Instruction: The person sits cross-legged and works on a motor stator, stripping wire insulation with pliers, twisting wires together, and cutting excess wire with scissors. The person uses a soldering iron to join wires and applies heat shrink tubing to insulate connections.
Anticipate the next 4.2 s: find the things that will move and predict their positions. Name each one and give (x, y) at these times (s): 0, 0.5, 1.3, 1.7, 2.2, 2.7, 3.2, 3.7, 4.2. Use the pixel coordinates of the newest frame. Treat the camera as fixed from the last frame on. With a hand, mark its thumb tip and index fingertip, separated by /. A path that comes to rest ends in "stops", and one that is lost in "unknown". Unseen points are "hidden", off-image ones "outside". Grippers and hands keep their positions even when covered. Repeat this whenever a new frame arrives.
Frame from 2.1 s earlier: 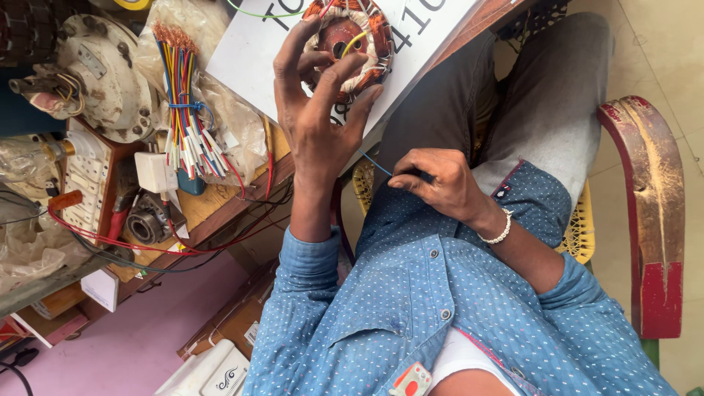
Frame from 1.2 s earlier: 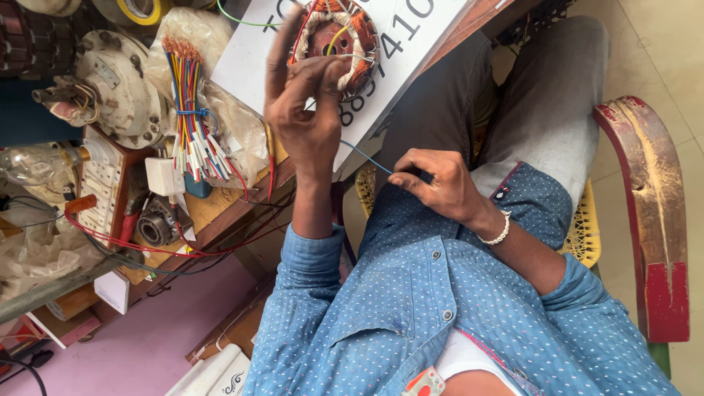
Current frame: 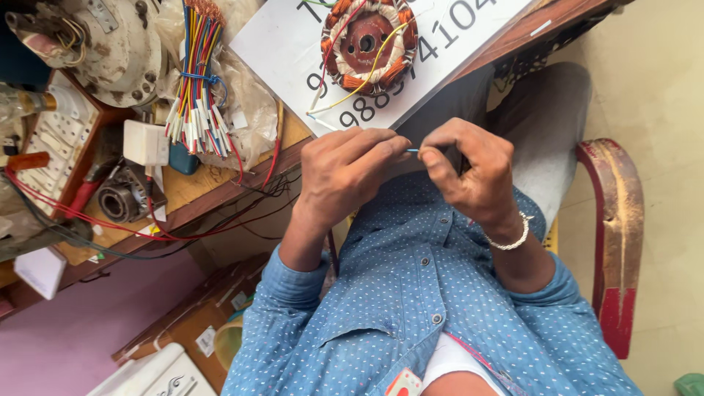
blue lead wire: (410, 151) (407, 120) (400, 61) (404, 65) (409, 70) (410, 69) (411, 68) (402, 74) hidden
left hand: (402, 160)/(401, 144) (272, 135)/(272, 121) (398, 68)/(394, 52) (400, 74)/(396, 57) (407, 77)/(402, 60) (424, 81)/(419, 61) (418, 69)/(412, 52) (412, 78)/(409, 59) (430, 76)/(432, 63)
right hand: (425, 147)/(432, 149) (382, 67)/(395, 59) (467, 65)/(474, 65) (492, 60)/(490, 57) (501, 70)/(495, 74) (501, 75)/(495, 76) (501, 67)/(500, 76) (507, 67)/(505, 70) (487, 79)/(498, 83)

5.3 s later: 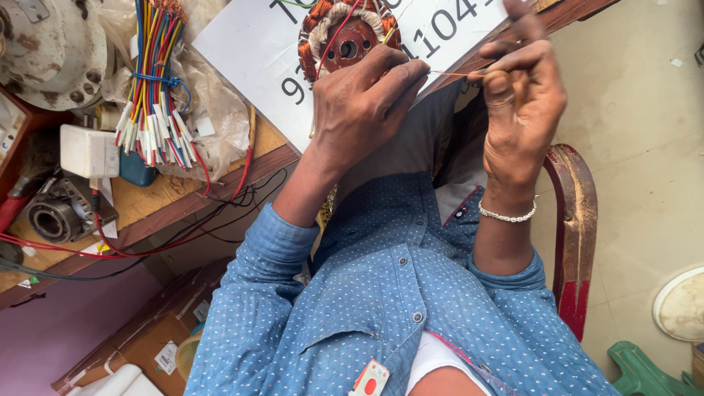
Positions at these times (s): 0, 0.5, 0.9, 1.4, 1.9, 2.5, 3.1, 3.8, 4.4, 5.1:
left hand: (421, 80)/(422, 67) (409, 75)/(406, 65) (402, 78)/(402, 66) (392, 81)/(394, 62) (395, 66)/(392, 51) (399, 73)/(399, 57) (408, 77)/(409, 58) (397, 73)/(396, 55) (399, 74)/(396, 59) (398, 79)/(396, 62)
right hand: (493, 80)/(495, 60) (442, 55)/(440, 43) (424, 35)/(435, 31) (417, 37)/(427, 29) (415, 34)/(423, 31) (407, 78)/(420, 70) (417, 44)/(427, 40) (403, 91)/(415, 81) (411, 43)/(426, 40) (399, 40)/(411, 33)

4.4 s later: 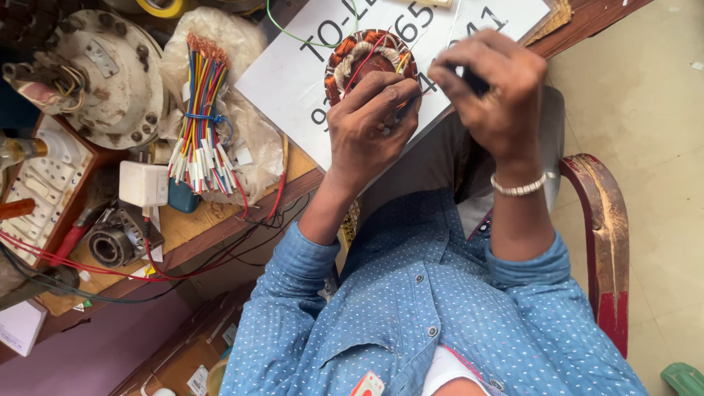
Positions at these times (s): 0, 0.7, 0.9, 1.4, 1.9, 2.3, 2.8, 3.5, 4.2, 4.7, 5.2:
left hand: (419, 100)/(416, 87) (418, 104)/(417, 89) (421, 105)/(415, 91) (410, 100)/(406, 92) (409, 106)/(408, 93) (408, 106)/(406, 93) (408, 103)/(404, 91) (404, 95)/(394, 84) (412, 100)/(400, 90) (412, 95)/(407, 87) (415, 97)/(410, 88)
right hand: (429, 72)/(442, 69) (418, 70)/(429, 64) (416, 71)/(430, 67) (418, 107)/(430, 100) (422, 91)/(436, 85) (419, 87)/(434, 80) (409, 88)/(421, 80) (443, 77)/(435, 73) (433, 74)/(436, 73) (443, 98)/(438, 74) (441, 105)/(434, 77)

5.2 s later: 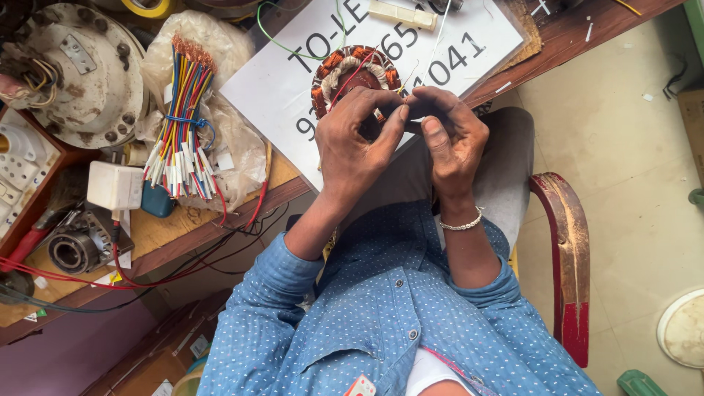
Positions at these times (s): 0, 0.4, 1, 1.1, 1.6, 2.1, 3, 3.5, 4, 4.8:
left hand: (403, 110)/(399, 100) (401, 110)/(396, 101) (401, 116)/(397, 102) (401, 116)/(396, 105) (397, 116)/(395, 107) (397, 123)/(400, 114) (388, 120)/(389, 107) (392, 127)/(391, 116) (390, 134)/(397, 115) (392, 127)/(394, 117)
right hand: (427, 118)/(420, 92) (423, 120)/(414, 100) (406, 103)/(408, 97) (418, 97)/(424, 101) (403, 109)/(406, 106) (422, 120)/(417, 123) (409, 100)/(411, 117) (403, 117)/(411, 114) (424, 110)/(420, 142) (407, 147)/(416, 120)

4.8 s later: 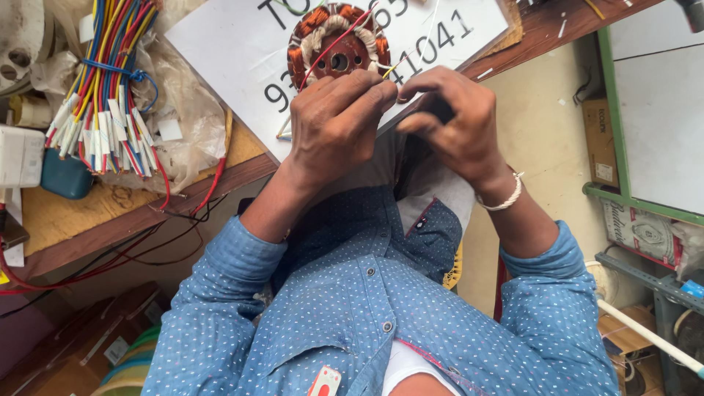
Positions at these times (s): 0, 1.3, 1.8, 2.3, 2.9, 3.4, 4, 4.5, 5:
metal scissors: hidden hidden hidden (544, 2) (408, 136) (408, 124) (429, 123) (417, 111) (415, 113)
left hand: (384, 98)/(391, 85) (393, 97)/(402, 80) (395, 94)/(400, 73) (401, 97)/(399, 91) (396, 103)/(403, 89) (396, 102)/(399, 84) (396, 80)/(397, 56) (401, 76)/(399, 63) (399, 75)/(401, 63)
right hand: (400, 121)/(412, 93) (433, 69)/(432, 78) unknown

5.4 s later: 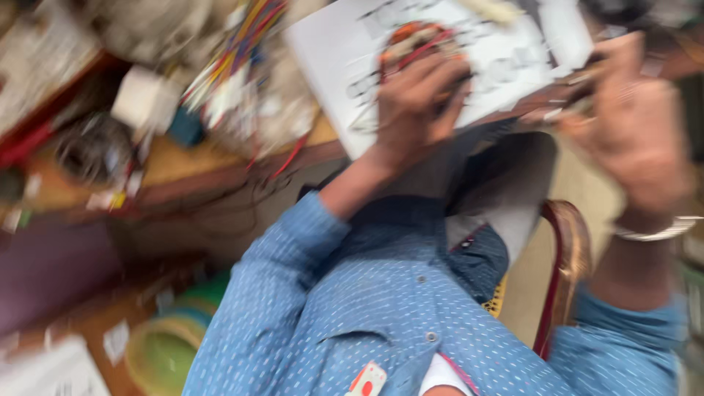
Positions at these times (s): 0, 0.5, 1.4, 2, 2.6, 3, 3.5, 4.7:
black test lead wire: (246, 179) (246, 179) (227, 179) (206, 204) (214, 197) (233, 182) (310, 139) (370, 140)
left hand: (473, 76)/(471, 59) (271, 193)/(271, 188) (265, 153)/(259, 146) (277, 163)/(286, 166) (282, 155)/(291, 149) (308, 135)/(307, 121) (286, 140)/(285, 134) (228, 121)/(214, 93)

